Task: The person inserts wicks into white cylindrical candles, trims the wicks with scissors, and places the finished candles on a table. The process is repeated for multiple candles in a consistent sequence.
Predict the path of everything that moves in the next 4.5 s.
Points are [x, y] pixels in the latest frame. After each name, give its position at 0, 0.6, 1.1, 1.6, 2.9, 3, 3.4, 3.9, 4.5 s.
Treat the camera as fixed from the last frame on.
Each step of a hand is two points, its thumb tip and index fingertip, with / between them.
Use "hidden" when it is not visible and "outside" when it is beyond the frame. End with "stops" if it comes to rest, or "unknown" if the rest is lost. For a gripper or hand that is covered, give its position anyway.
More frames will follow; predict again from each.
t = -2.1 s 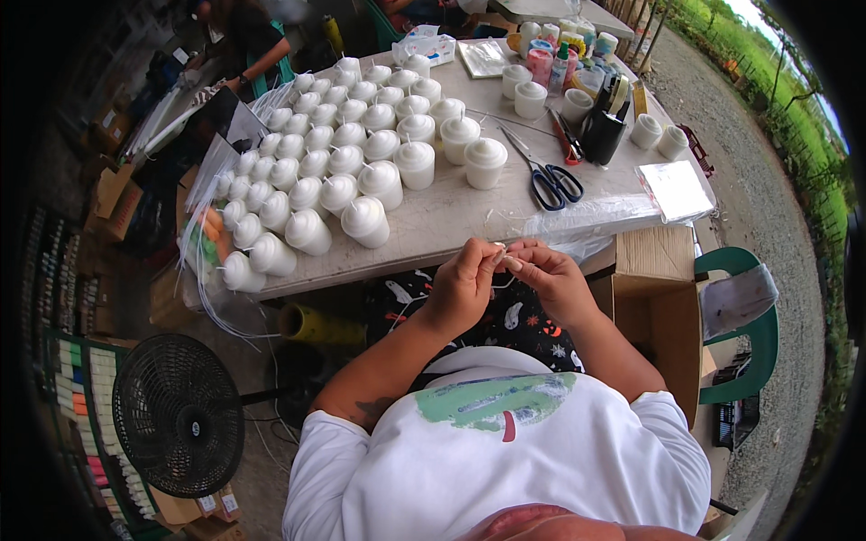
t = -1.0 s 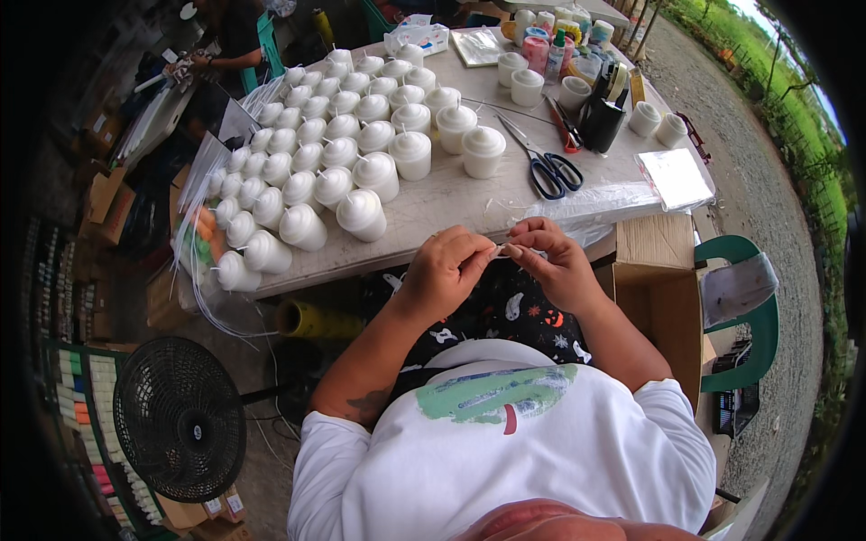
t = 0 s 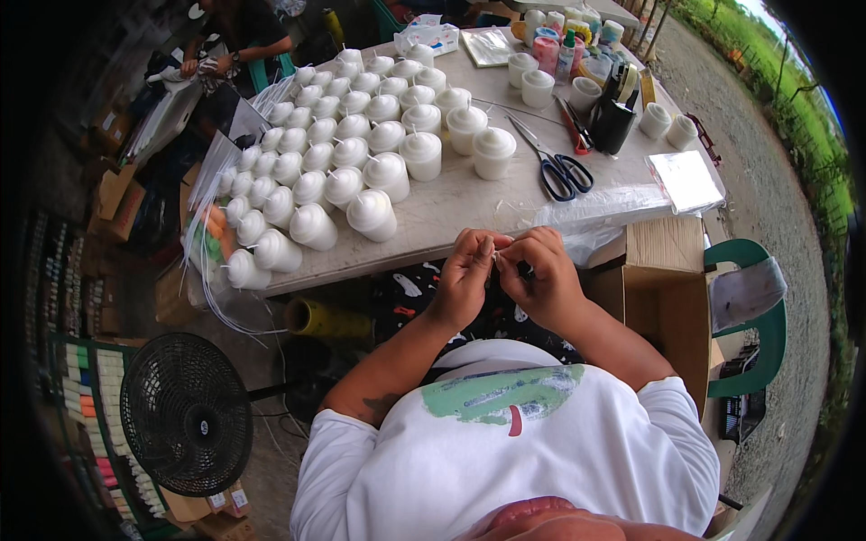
white cylindrical candle: [585, 93] [585, 93] [585, 93] [585, 93] [585, 93] [585, 93] [585, 93] [585, 93] [580, 51]
long white wick string: [494, 254] [509, 264] [510, 264] [511, 254] [529, 286] [503, 258] [496, 297] [661, 321] [661, 301]
left hand: [486, 245]/[503, 245] [506, 255]/[496, 257] [507, 255]/[495, 260] [504, 250]/[490, 258] [530, 195]/[542, 227] [373, 147]/[404, 184] [243, 332]/[275, 333] [573, 110]/[571, 77] [574, 74]/[585, 30]
right hand: [500, 265]/[505, 259] [519, 271]/[506, 268] [515, 269]/[505, 266] [521, 269]/[521, 257] [511, 326]/[496, 326] [543, 312]/[532, 321] [651, 265]/[648, 253] [722, 268]/[727, 249] [677, 254]/[677, 247]

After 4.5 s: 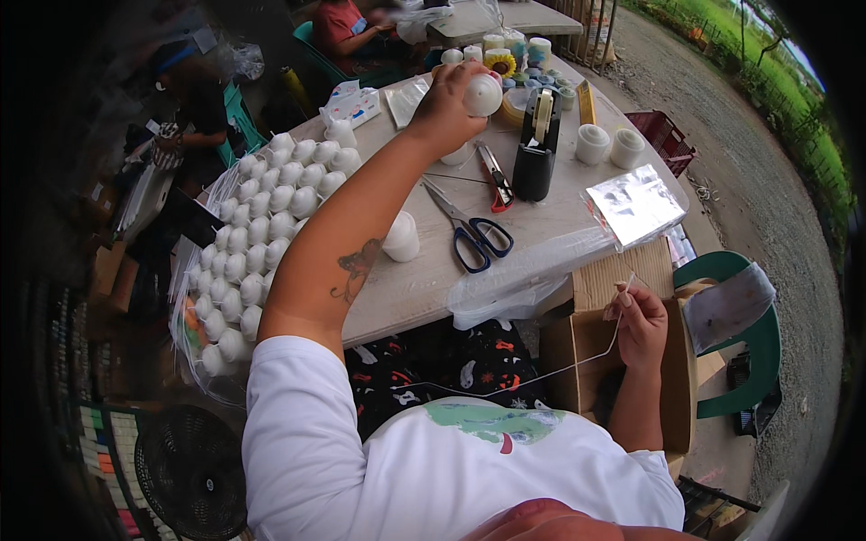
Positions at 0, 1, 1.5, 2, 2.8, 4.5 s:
white cylindrical candle: [482, 95] [368, 301] [364, 303] [374, 316] [385, 326] [387, 350]
long white wick string: [606, 353] [437, 414] [442, 408] [441, 408] [450, 403] hidden
left hand: [482, 121]/[483, 69] [344, 290]/[375, 267] [355, 295]/[374, 271] [385, 309]/[389, 276] [413, 328]/[389, 263] [432, 365]/[411, 317]
right hand: [623, 298]/[621, 290] [435, 342]/[435, 336] [450, 333]/[452, 310] [451, 326]/[448, 321] [463, 331]/[459, 314] [492, 241]/[495, 226]

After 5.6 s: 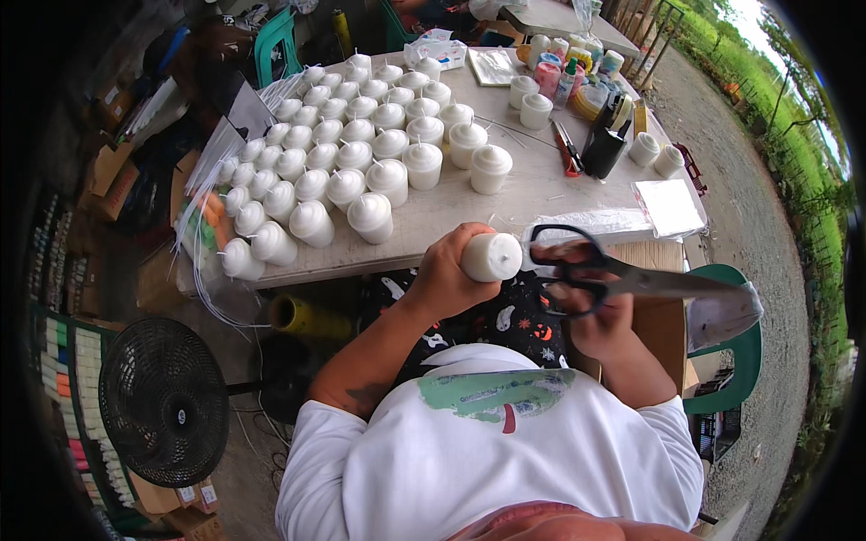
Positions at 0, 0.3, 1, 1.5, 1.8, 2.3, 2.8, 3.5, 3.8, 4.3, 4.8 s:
white cylindrical candle: [491, 257] [487, 257] [482, 264] [468, 197] [476, 196] stops
long white wick string: hidden hidden hidden [367, 282] [369, 279] [373, 280] [470, 241] [380, 304] [385, 332] [498, 267] [496, 247]
scissors with dark blue handles: [616, 277] [568, 252] [558, 256] [531, 275] [487, 253] [493, 229] [568, 198] [558, 186] stops
left hand: [491, 278]/[485, 235] [490, 276]/[483, 233] [489, 285]/[483, 242] [441, 188]/[443, 169] [442, 178]/[437, 175] [444, 179]/[440, 177] [492, 222]/[501, 202] [202, 288]/[197, 278] [299, 300]/[286, 282] [483, 239]/[484, 215] [427, 212]/[443, 203]
right hand: [542, 288]/[542, 265] [544, 288]/[548, 256] [536, 295]/[534, 266] [544, 304]/[513, 308] [507, 254]/[476, 293] [512, 230]/[481, 269] [574, 215]/[584, 203] [604, 293]/[595, 298] [497, 330]/[489, 319] [517, 276]/[496, 278] [512, 266]/[498, 272]

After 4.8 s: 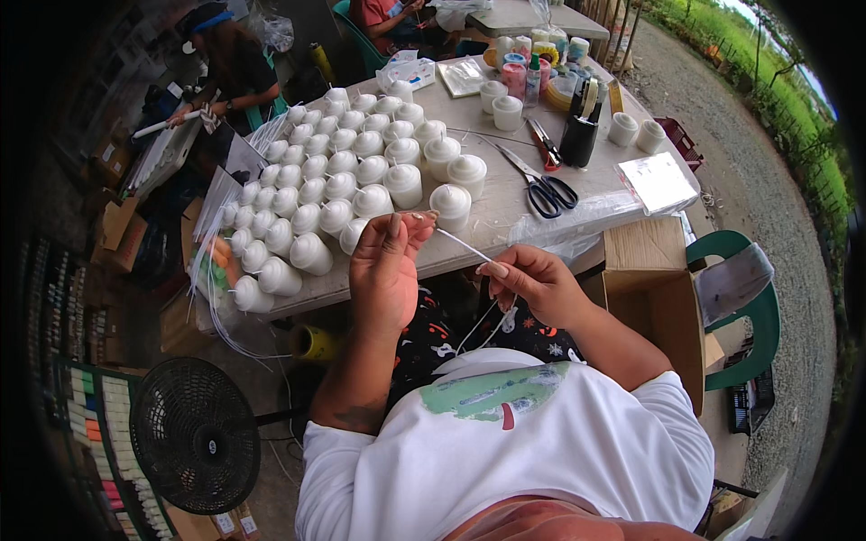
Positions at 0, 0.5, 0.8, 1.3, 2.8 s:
long white wick string: [474, 252] [478, 245] [483, 242] [481, 247] [476, 273]
left hand: [401, 229]/[415, 219] [480, 268]/[468, 220] [483, 261]/[470, 218] [505, 274]/[511, 248] [473, 259]/[475, 254]
right hand: [494, 268]/[483, 276] [494, 249]/[477, 247] [496, 252]/[487, 249] [491, 252]/[483, 242] [487, 276]/[483, 277]

